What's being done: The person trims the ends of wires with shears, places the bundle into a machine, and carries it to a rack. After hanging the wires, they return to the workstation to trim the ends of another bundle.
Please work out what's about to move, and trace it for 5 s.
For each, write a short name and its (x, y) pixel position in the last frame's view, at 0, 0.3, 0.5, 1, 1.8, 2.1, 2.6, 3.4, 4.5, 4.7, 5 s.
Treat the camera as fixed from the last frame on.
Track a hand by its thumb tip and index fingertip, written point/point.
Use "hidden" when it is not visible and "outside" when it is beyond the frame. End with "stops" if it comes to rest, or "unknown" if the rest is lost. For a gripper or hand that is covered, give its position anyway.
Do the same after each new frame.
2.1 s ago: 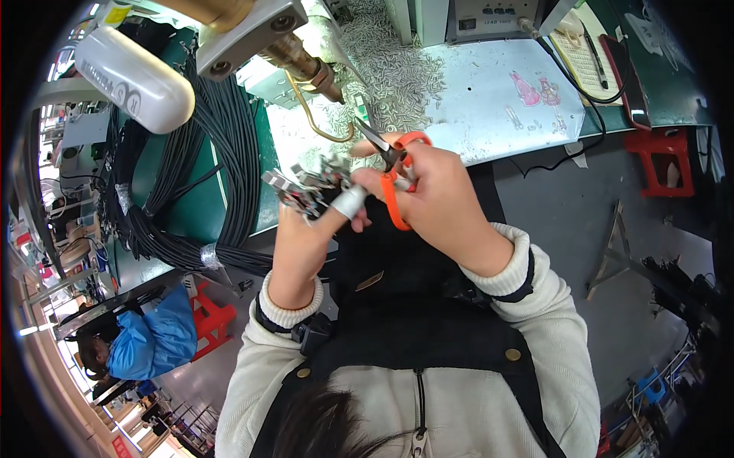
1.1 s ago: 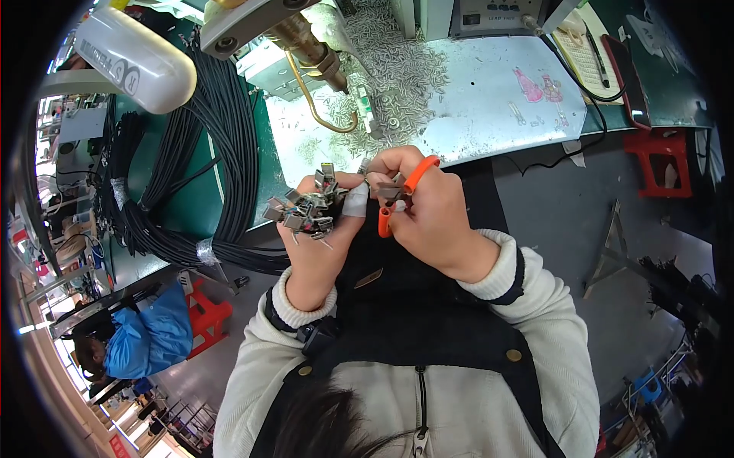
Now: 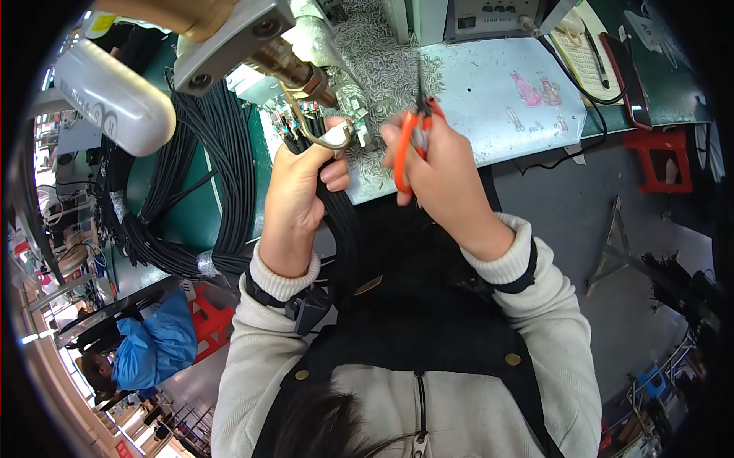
orange-handled shears: (417, 124) (393, 96) (391, 98) (392, 98) (415, 176) (411, 165) (408, 251) (426, 194) (393, 96) stops
bundle of black cables with metal connectors: (303, 137) (300, 129) (299, 132) (297, 131) (298, 212) (315, 218) (300, 223) (298, 215) (301, 133) (300, 136) (303, 141)
left hand: (338, 131)/(341, 123) (333, 130)/(335, 120) (332, 131)/(331, 121) (331, 132)/(333, 123) (349, 209)/(351, 194) (357, 215)/(360, 198) (352, 218)/(348, 199) (354, 214)/(345, 199) (333, 127)/(336, 123) stops
right hand: (383, 134)/(393, 144) (365, 110)/(375, 119) (363, 117)/(374, 120) (364, 118)/(376, 121) (375, 183)/(379, 185) (372, 191)/(370, 178) (389, 208)/(370, 200) (375, 197)/(383, 195) (363, 113)/(375, 121) (365, 120)/(375, 122) (366, 123)/(375, 121)

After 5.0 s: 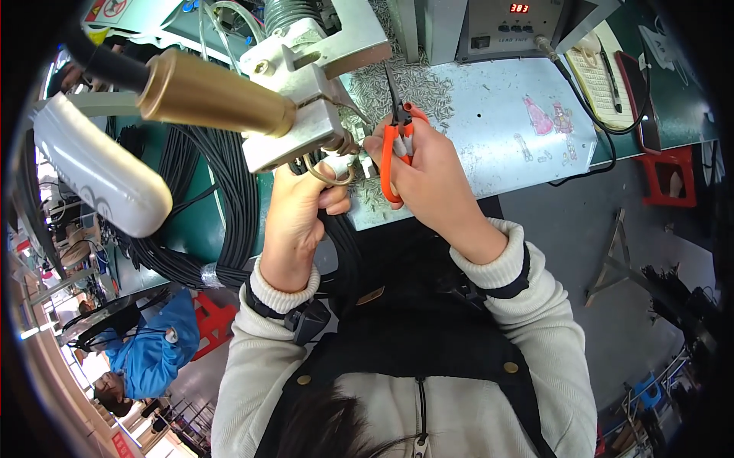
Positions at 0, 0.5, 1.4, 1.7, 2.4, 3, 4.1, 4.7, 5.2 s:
orange-handled shears: (400, 124) (426, 182) (422, 266) (425, 264) (409, 243) (390, 237) hidden (415, 156) (417, 211)
bundle of black cables with metal connectors: (305, 165) (297, 195) (315, 237) (308, 246) (322, 260) (288, 241) (303, 166) (288, 192) (310, 243)
left hand: (336, 156)/(337, 146) (335, 190)/(346, 185) (365, 246)/(361, 233) (357, 239)/(345, 231) (364, 240)/(351, 227) (345, 232)/(336, 216) (336, 159)/(339, 148) (328, 190)/(337, 186) (359, 245)/(363, 236)
right hand: (370, 147)/(379, 144) (378, 186)/(390, 184) (390, 229)/(382, 220) (379, 234)/(371, 227) (378, 223)/(379, 219) (369, 256)/(399, 242) unknown

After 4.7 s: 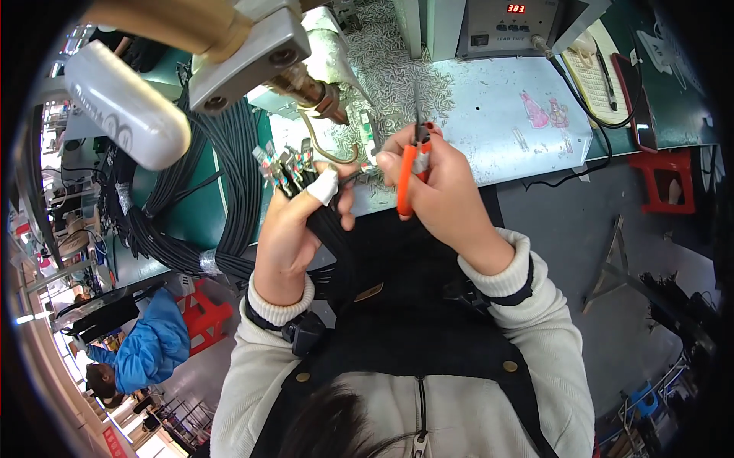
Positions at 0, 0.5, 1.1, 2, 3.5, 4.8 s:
orange-handled shears: (417, 147) (419, 197) (426, 207) (365, 200) (390, 231) (397, 114)
bundle of black cables with metal connectors: (294, 175) (313, 226) (309, 238) (279, 199) (282, 219) (307, 150)
left hand: (333, 175)/(341, 172) (361, 230)/(365, 222) (365, 226)/(361, 219) (330, 191)/(327, 185) (346, 223)/(337, 211) (344, 147)/(340, 139)
right hand: (383, 162)/(392, 159) (383, 215)/(387, 198) (380, 219)/(382, 218) (374, 210)/(375, 195) (370, 246)/(400, 243) (371, 135)/(378, 139)

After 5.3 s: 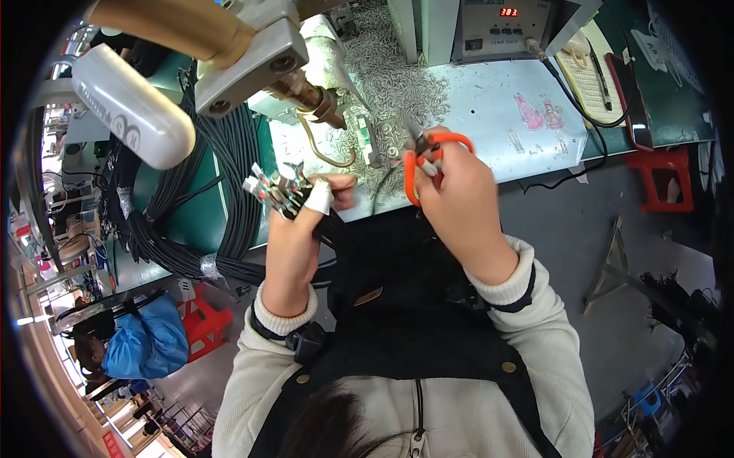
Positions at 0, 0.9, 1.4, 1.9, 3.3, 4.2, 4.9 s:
orange-handled shears: (425, 151) (407, 267) (419, 233) (417, 217) (395, 113) (415, 156) (403, 231)
bundle of black cables with metal connectors: (287, 195) (321, 223) (314, 220) (307, 227) (303, 150) (289, 196) (292, 236)
left hand: (337, 189)/(344, 179) (356, 246)/(362, 221) (362, 233)/(357, 217) (361, 223)/(350, 211) (337, 145)/(343, 141) (339, 193)/(344, 186) (357, 228)/(346, 220)
right hand: (405, 162)/(414, 155) (391, 223)/(377, 212) (391, 224)/(384, 210) (379, 215)/(388, 213) (367, 134)/(378, 141) (379, 173)/(388, 162) (376, 218)/(377, 209)

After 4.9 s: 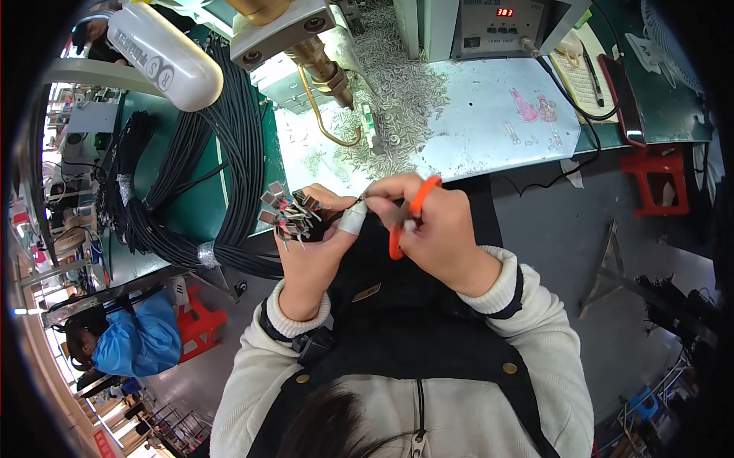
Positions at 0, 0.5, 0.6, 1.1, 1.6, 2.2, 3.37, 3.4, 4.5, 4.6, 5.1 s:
orange-handled shears: (405, 214) (408, 197) (419, 175) (387, 219) (430, 130) (396, 105) (428, 155) (428, 156) (412, 175) (414, 221) (414, 218)
bundle of black cables with metal connectors: (295, 216) (323, 225) (309, 208) (282, 204) (305, 132) (310, 137) (273, 230) (272, 230) (315, 205) (310, 200) (306, 204)
left hand: (359, 211)/(349, 203) (364, 210)/(356, 197) (360, 208)/(352, 194) (352, 210)/(343, 193) (347, 135)/(348, 131) (345, 137)/(339, 134) (339, 219)/(336, 205) (340, 221)/(336, 206) (361, 209)/(368, 194) (357, 209)/(363, 188) (361, 211)/(356, 197)
right hand: (378, 201)/(380, 192) (380, 195)/(382, 192) (377, 195)/(379, 193) (370, 233)/(393, 225) (391, 141)/(398, 153) (375, 122)/(378, 125) (424, 174)/(439, 175) (432, 171)/(445, 172) (387, 182)/(382, 166) (390, 181)/(385, 163) (384, 206)/(381, 192)

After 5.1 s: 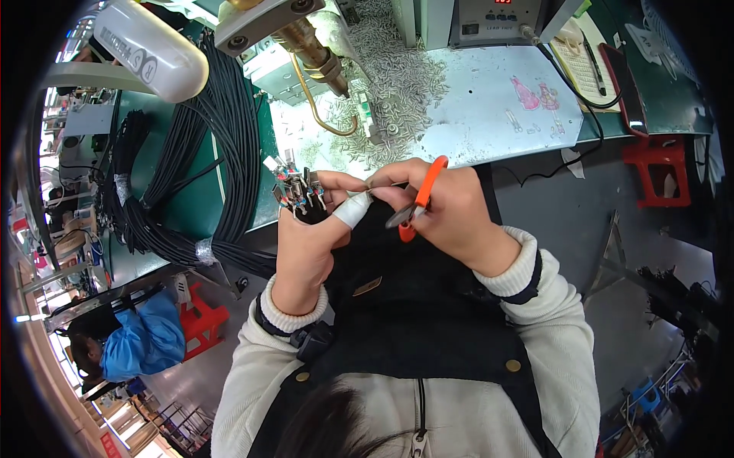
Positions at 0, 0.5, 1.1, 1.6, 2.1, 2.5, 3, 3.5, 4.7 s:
orange-handled shears: (414, 208) (424, 195) (396, 194) (397, 90) (395, 98) (410, 111) (413, 158) (424, 201) (391, 207)
bundle of black cables with metal connectors: (303, 197) (296, 197) (298, 156) (305, 123) (307, 133) (301, 141) (318, 192) (299, 203) (277, 202)
left hand: (360, 202)/(354, 189) (355, 196)/(345, 181) (344, 160)/(343, 152) (340, 120)/(341, 119) (341, 126)/(338, 123) (341, 140)/(346, 132) (357, 199)/(365, 186) (355, 203)/(347, 186) (345, 203)/(336, 189)
right hand: (383, 197)/(380, 183) (377, 189)/(389, 186) (371, 204)/(390, 208) (368, 108)/(380, 119) (368, 115)/(376, 119) (378, 127)/(386, 132) (378, 179)/(378, 158) (377, 195)/(377, 179) (370, 220)/(397, 213)

